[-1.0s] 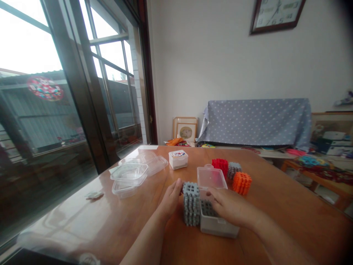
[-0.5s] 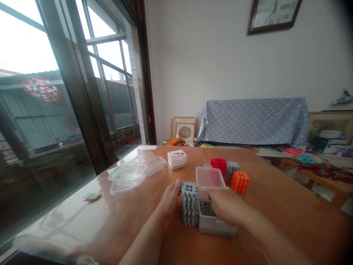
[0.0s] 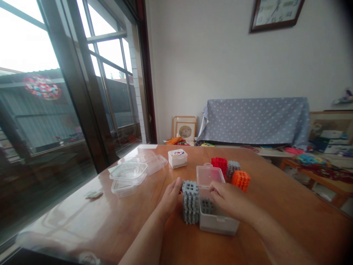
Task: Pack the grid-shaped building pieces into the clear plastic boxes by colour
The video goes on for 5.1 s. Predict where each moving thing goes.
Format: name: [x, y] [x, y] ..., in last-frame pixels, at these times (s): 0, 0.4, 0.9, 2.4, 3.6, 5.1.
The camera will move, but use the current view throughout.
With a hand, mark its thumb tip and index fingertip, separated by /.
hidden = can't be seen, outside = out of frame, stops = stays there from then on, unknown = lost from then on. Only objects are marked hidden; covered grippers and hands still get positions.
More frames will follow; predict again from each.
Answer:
grey grid piece: [190, 186] [190, 186] [192, 188] [228, 201] [231, 208] [226, 207]
left hand: [180, 180]/[188, 188] [174, 177]/[181, 178] [189, 197]/[192, 178] [230, 208]/[232, 198] [223, 204]/[227, 205] [165, 169]/[170, 173]
right hand: [212, 191]/[212, 195] [235, 181]/[233, 186] [242, 183]/[239, 186] [242, 182]/[237, 185] [241, 181]/[237, 184] [239, 189]/[233, 191]

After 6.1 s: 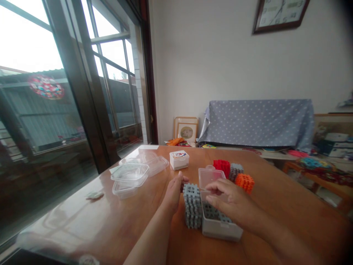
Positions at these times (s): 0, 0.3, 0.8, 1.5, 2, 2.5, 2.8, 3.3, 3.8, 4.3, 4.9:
grey grid piece: [191, 189] [191, 189] [193, 191] [222, 206] [223, 209] [221, 209] [218, 210] [214, 210] [211, 207] stops
right hand: [210, 198]/[206, 193] [194, 199]/[192, 183] [194, 199]/[194, 188] [228, 216]/[221, 202] [229, 216]/[225, 206] [223, 216]/[217, 208] [224, 215]/[217, 210] [217, 217]/[213, 209] [213, 210]/[210, 205] [225, 211]/[221, 209] [222, 209]/[222, 202]

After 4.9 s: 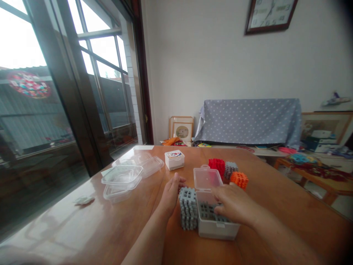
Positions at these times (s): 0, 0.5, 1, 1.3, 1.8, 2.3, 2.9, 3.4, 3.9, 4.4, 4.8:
grey grid piece: [188, 193] [188, 193] [187, 194] [190, 191] [214, 200] [207, 208] [206, 212] stops
grey grid piece: hidden hidden hidden hidden [187, 196] [187, 196] [187, 196] [187, 196] [187, 196] [211, 194] [219, 208]
right hand: [218, 209]/[217, 202] [194, 198]/[192, 187] [189, 206]/[190, 193] [194, 202]/[193, 190] [221, 209]/[216, 197] [214, 218]/[207, 207] [208, 207]/[204, 200] [188, 205]/[188, 191] [186, 205]/[186, 192] [212, 204]/[210, 190] [224, 219]/[217, 203]

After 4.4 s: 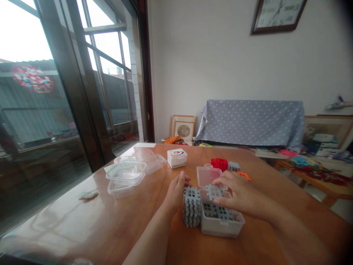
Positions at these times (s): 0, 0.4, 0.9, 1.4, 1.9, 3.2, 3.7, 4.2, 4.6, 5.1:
grey grid piece: [215, 192] [222, 206] [224, 210] [224, 210] [224, 210] hidden hidden hidden hidden hidden
grey grid piece: [191, 193] [191, 193] [191, 193] [191, 193] [191, 193] [195, 190] [213, 205] [211, 207] stops
right hand: [217, 201]/[214, 188] [227, 216]/[220, 200] [228, 219]/[221, 201] [226, 208]/[225, 212] [222, 201]/[219, 196] [201, 200]/[200, 187] [219, 213]/[218, 202] [216, 215]/[210, 197] [209, 201]/[208, 194] [194, 208]/[195, 195]

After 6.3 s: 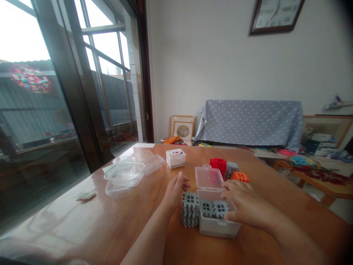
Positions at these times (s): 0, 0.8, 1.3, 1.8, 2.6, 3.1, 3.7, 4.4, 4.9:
grey grid piece: [190, 198] [190, 198] [190, 198] [190, 198] [190, 198] [190, 198] [190, 198] [192, 199] [205, 194]
left hand: [182, 173]/[188, 181] [182, 173]/[189, 181] [182, 173]/[189, 181] [185, 171]/[185, 176] [242, 219]/[240, 215] [245, 215]/[243, 209] [197, 207]/[199, 189] [191, 211]/[196, 193] [208, 206]/[211, 191]
right hand: [230, 218]/[224, 203] [214, 216]/[212, 202] [224, 186]/[233, 195] [232, 181]/[237, 195] [237, 178]/[235, 190] [236, 179]/[234, 191] [232, 181]/[231, 192] stops

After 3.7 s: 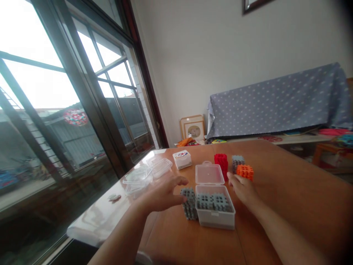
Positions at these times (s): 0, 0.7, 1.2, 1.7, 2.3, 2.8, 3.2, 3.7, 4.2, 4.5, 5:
grey grid piece: [188, 194] [187, 194] [197, 188] [220, 198] stops
grey grid piece: hidden hidden hidden hidden hidden hidden [188, 193] [187, 194] [201, 188] [206, 196] [206, 197]
left hand: [184, 198]/[188, 184] [182, 203]/[187, 188] [194, 197]/[198, 185] [221, 205]/[220, 196] [215, 202]/[217, 197] [201, 187]/[205, 187] [187, 205]/[191, 188] [189, 208]/[191, 190] [205, 201]/[204, 184] [213, 211]/[210, 191] [210, 211]/[207, 193]

